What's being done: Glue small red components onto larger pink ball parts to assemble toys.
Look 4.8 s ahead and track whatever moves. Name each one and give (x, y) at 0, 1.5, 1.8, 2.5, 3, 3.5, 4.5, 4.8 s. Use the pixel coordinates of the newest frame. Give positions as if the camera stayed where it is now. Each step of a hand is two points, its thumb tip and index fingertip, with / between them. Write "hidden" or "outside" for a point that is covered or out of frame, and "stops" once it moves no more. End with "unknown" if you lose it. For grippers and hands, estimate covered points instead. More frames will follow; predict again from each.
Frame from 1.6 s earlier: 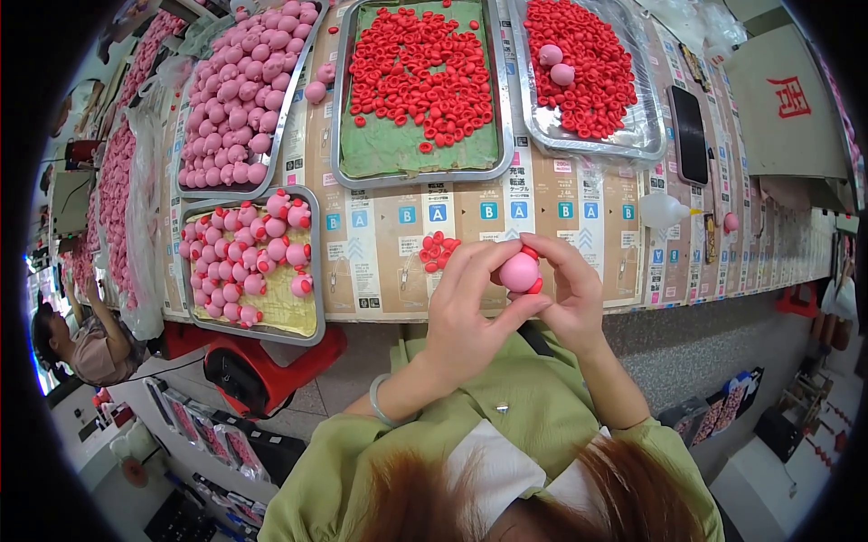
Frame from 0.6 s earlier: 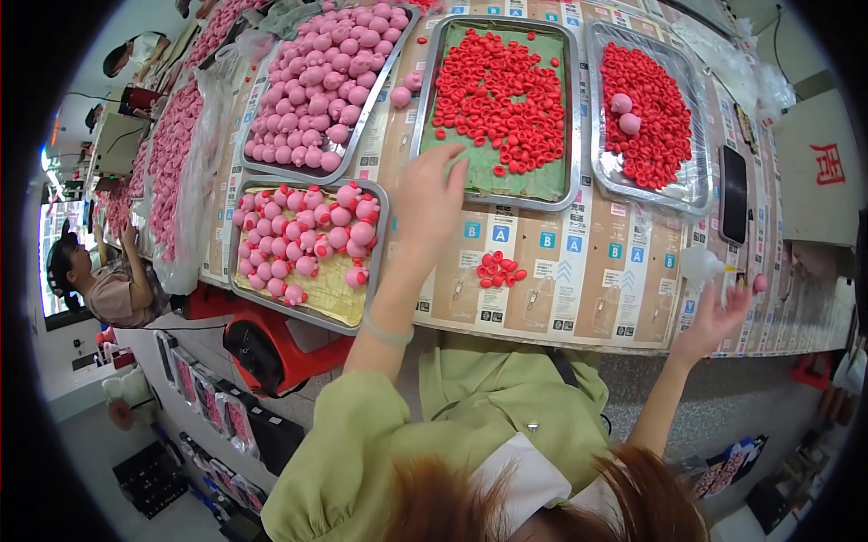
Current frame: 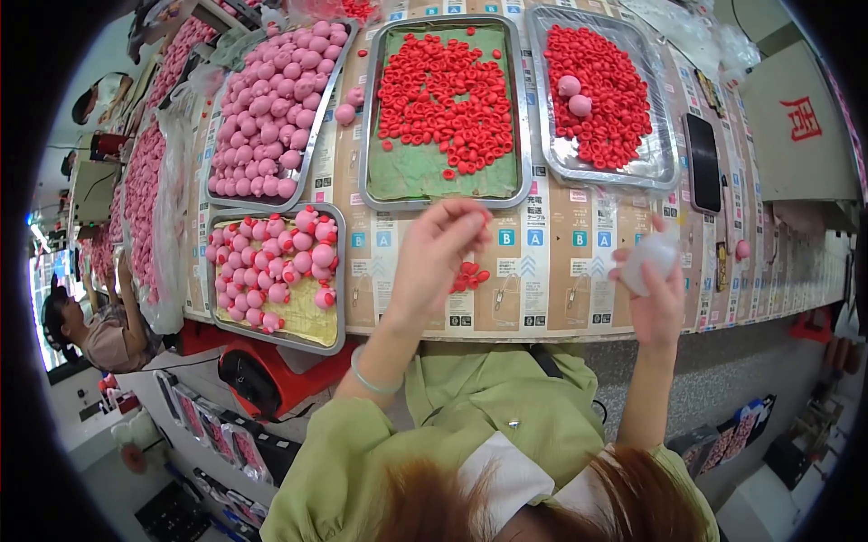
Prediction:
pink toy ball: (579, 104) (579, 104) (579, 104) (584, 106) (571, 222) (550, 270) (550, 287) (544, 283)
white glue bottle with yellow nozzle: (650, 263) (592, 306) (681, 249) (681, 233) stops
small red ring component: (484, 215) (501, 268) (490, 256) (489, 244) (513, 242) (528, 269) (532, 291) (541, 303)
left hand: (471, 216)/(480, 203) (484, 264)/(500, 252) (473, 258)/(486, 239) (474, 252)/(481, 233) (502, 257)/(508, 232) (526, 282)/(528, 257) (520, 276)/(563, 287) (551, 307)/(541, 259)
right hand: (647, 262)/(655, 228) (565, 331)/(608, 290) (675, 261)/(693, 246) (589, 122)/(608, 96) (576, 235)/(578, 190) (544, 295)/(560, 240) (544, 309)/(564, 262) (548, 301)/(560, 269)

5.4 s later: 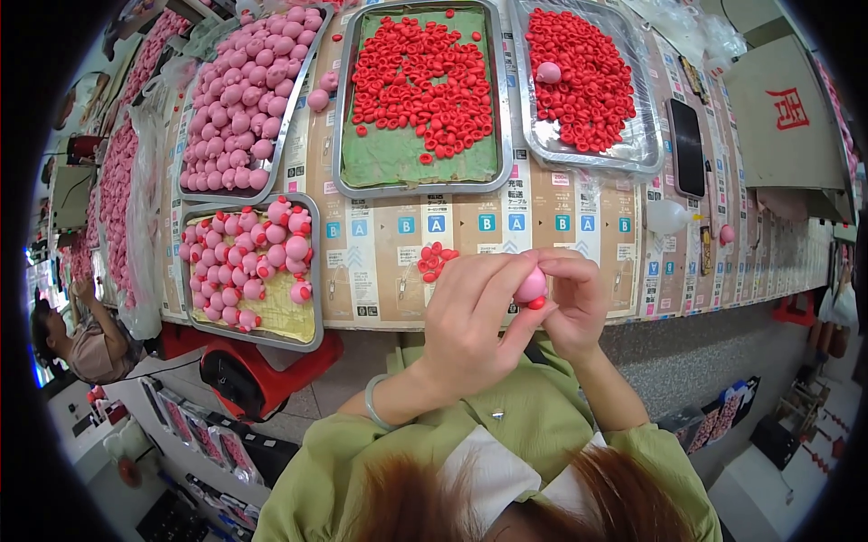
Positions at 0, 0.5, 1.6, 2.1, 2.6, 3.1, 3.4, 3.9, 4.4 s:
pink toy ball: (530, 285) (522, 270) (541, 209) stops
white glue bottle with yellow nozzle: (666, 217) (666, 217) (668, 216) (670, 238) (602, 267) (611, 286) (609, 296) (597, 294) (656, 256)
small red ring component: (536, 302) (531, 284) (528, 205) stops
small red cap component: hidden hidden hidden (449, 229) (488, 249) (486, 252) (487, 255) (484, 254) (477, 249)
left hand: (538, 303)/(529, 257) (533, 291)/(521, 246) (462, 265)/(459, 255) (463, 235)/(461, 233) (465, 246)/(486, 232) (470, 257)/(483, 234) (466, 252)/(486, 237) (465, 252)/(483, 238) (458, 250)/(474, 231)
right hand: (525, 301)/(542, 269) (517, 288)/(534, 256) (655, 219)/(688, 210) (658, 235)/(674, 219) (595, 284)/(605, 234) (592, 310)/(624, 265) (578, 326)/(625, 275) (563, 318)/(612, 274) (642, 267)/(666, 242)

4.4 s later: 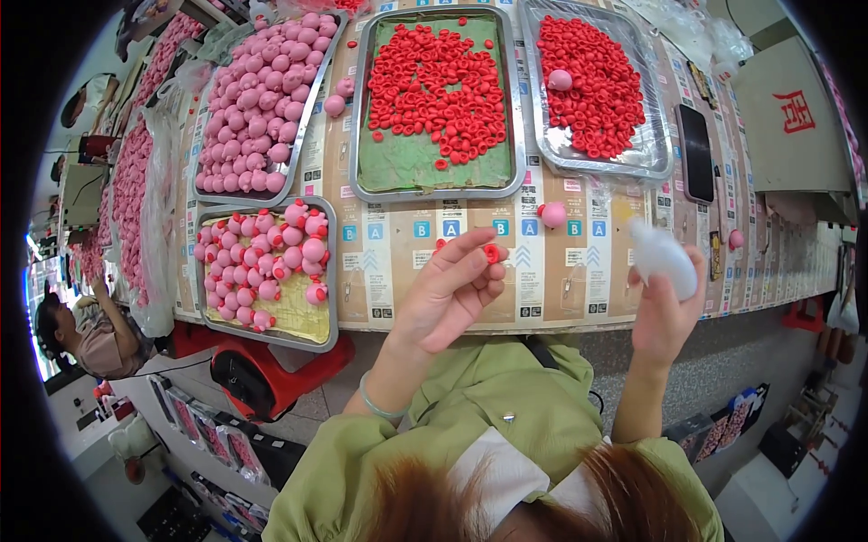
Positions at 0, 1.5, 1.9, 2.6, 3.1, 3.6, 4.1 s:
pink toy ball: (553, 214) (550, 263) (554, 263) (551, 288) (536, 281) (539, 273) (290, 241)
white glue bottle with yellow nozzle: (663, 260) (660, 226) stops
small red ring component: (540, 210) (560, 247) (562, 248) (563, 272) (552, 272) hidden hidden
small red cap component: (490, 253) (530, 261) (535, 263) (535, 296) (545, 300) (546, 293) hidden
left hand: (472, 254)/(487, 236) (524, 275)/(526, 249) (525, 278)/(530, 262) (525, 282)/(562, 275) (551, 306)/(539, 248) (550, 303)/(526, 242) (301, 247)/(273, 234)
right hand: (650, 271)/(673, 246) (553, 276)/(556, 233) (557, 274)/(557, 238) (534, 312)/(550, 261) (532, 294)/(548, 253) (525, 296)/(546, 246) (576, 268)/(589, 232)

